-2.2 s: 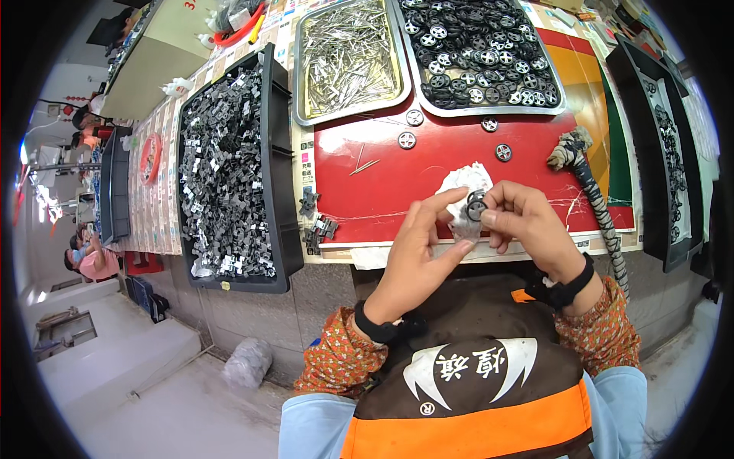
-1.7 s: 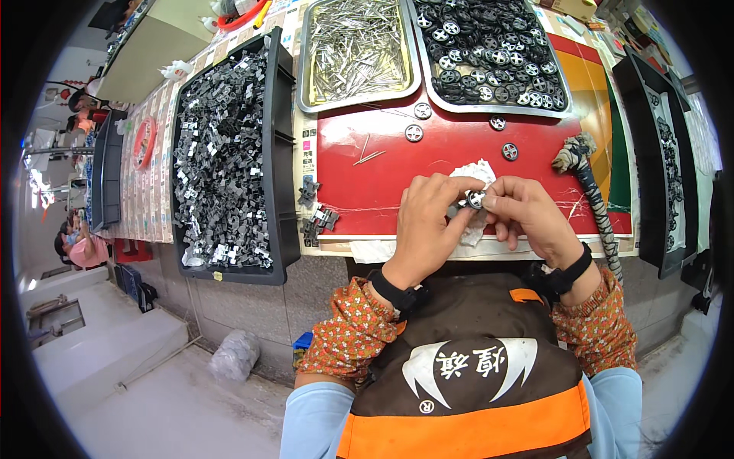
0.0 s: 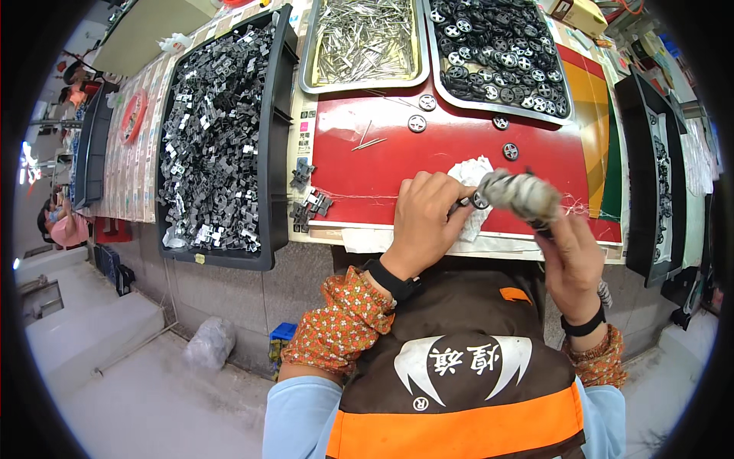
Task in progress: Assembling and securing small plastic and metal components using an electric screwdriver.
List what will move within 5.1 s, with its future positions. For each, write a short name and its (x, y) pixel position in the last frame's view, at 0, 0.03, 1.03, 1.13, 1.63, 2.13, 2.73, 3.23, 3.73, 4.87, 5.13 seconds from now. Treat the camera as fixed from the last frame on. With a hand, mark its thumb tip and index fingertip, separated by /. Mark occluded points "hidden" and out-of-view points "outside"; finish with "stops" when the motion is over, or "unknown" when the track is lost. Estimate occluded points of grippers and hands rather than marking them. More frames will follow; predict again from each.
tape-wrapped hammer: (541, 218) (532, 220) (586, 195) stops
black toy chassis with axle and wheels: (467, 202) (464, 203) (464, 224) (471, 225) (467, 232) (466, 240) (464, 245) (460, 249) (459, 246) hidden hidden
left hand: (466, 208)/(464, 196) (465, 208)/(463, 196) (461, 237)/(458, 210) (463, 239)/(459, 209) (452, 248)/(449, 214) (454, 256)/(449, 222) (463, 260)/(464, 227) (462, 259)/(462, 233) (462, 257)/(463, 235) (356, 149)/(355, 142) (366, 159)/(361, 156)
right hand: (534, 236)/(537, 196) (533, 236)/(535, 196) (497, 254)/(511, 198) (479, 257)/(491, 204) (477, 253)/(482, 209) (478, 256)/(486, 223) (476, 267)/(482, 241) (475, 268)/(478, 241) (469, 264)/(477, 231) (531, 162)/(530, 149) (400, 152)/(396, 147)

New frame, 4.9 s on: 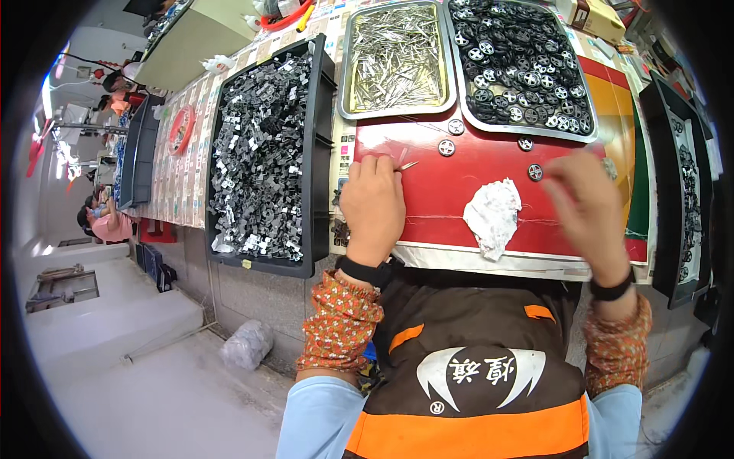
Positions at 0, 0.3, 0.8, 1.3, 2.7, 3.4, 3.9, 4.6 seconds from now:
black plastic toy chassis: hidden hidden hidden hidden hidden (455, 198) (468, 202) (467, 208)
small cluster of black chassis pieces: (341, 232) (341, 232) (360, 215) (387, 197) (411, 193) hidden hidden hidden
handful of black chassis pieces: hidden hidden hidden hidden (271, 187) (430, 181) (412, 170) (412, 170)
thin metal axle pin: (407, 165) (407, 170) (416, 173) hidden hidden (516, 226) (513, 225) (508, 227)
left hand: (394, 170)/(392, 164) (404, 179)/(398, 176) (393, 239)/(371, 206) (445, 227)/(436, 187) (276, 204)/(280, 176) (435, 201)/(454, 167) (452, 212)/(467, 188) (459, 218)/(467, 192)
right hand: (555, 183)/(553, 170) (434, 173)/(430, 169) (440, 172)/(432, 163) (467, 186)/(459, 172) unknown

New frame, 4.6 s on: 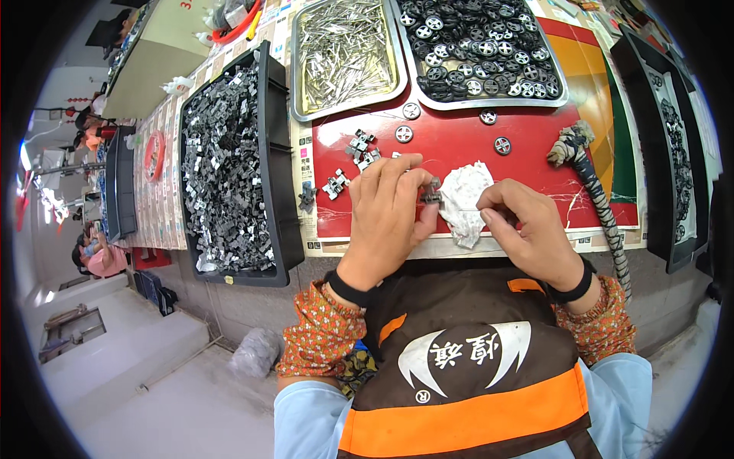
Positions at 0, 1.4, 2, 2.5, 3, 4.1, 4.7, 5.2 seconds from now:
black and silver toy wheel: (502, 146) (502, 146) (502, 146) (502, 146) (502, 146) (504, 145) (464, 198) (463, 198)
black plastic toy chassis: (431, 194) (456, 249) (466, 249) (471, 249) (467, 247) (428, 194) (441, 187) (455, 187)
thin metal axle pin: (471, 210) (474, 254) (475, 258) hidden hidden hidden hidden hidden
left hand: (425, 205)/(427, 178) (452, 262)/(463, 230) (464, 271)/(457, 226) (464, 268)/(459, 246) (463, 265)/(457, 246) (432, 210)/(425, 187) (439, 203)/(433, 185) (449, 200)/(445, 187)
right hand: (489, 216)/(489, 208) (488, 255)/(488, 257) (481, 258)/(485, 259) (487, 259)/(489, 261) (482, 254)/(484, 262) (507, 148)/(503, 135) (483, 207)/(473, 189) (495, 216)/(488, 201)

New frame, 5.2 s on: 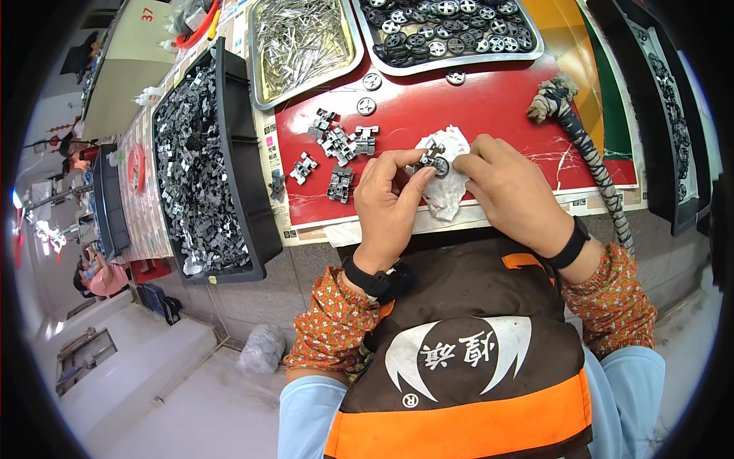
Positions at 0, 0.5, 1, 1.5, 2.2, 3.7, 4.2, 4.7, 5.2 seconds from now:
black and silver toy wheel: (439, 166) (437, 167) (438, 167) (439, 167) (442, 167) (441, 167) (447, 170) (461, 163) (458, 160)
black plastic toy chassis: (430, 156) (429, 161) (427, 168) (433, 168) (436, 170) (452, 164) (454, 160) (457, 157) hidden
left hand: (425, 171)/(419, 157) (425, 172)/(419, 158) (428, 173)/(424, 160) (432, 173)/(427, 163) (442, 176)/(433, 163) (451, 170)/(442, 161) (449, 171)/(441, 162) (454, 169)/(442, 163) (448, 160)/(443, 160)
right hand: (477, 183)/(467, 168) (479, 186)/(469, 171) (478, 185)/(471, 173) (461, 167)/(445, 152) (460, 157)/(448, 148) (474, 155)/(458, 150) (468, 186)/(466, 163) (481, 174)/(479, 153) (486, 157)/(476, 150)

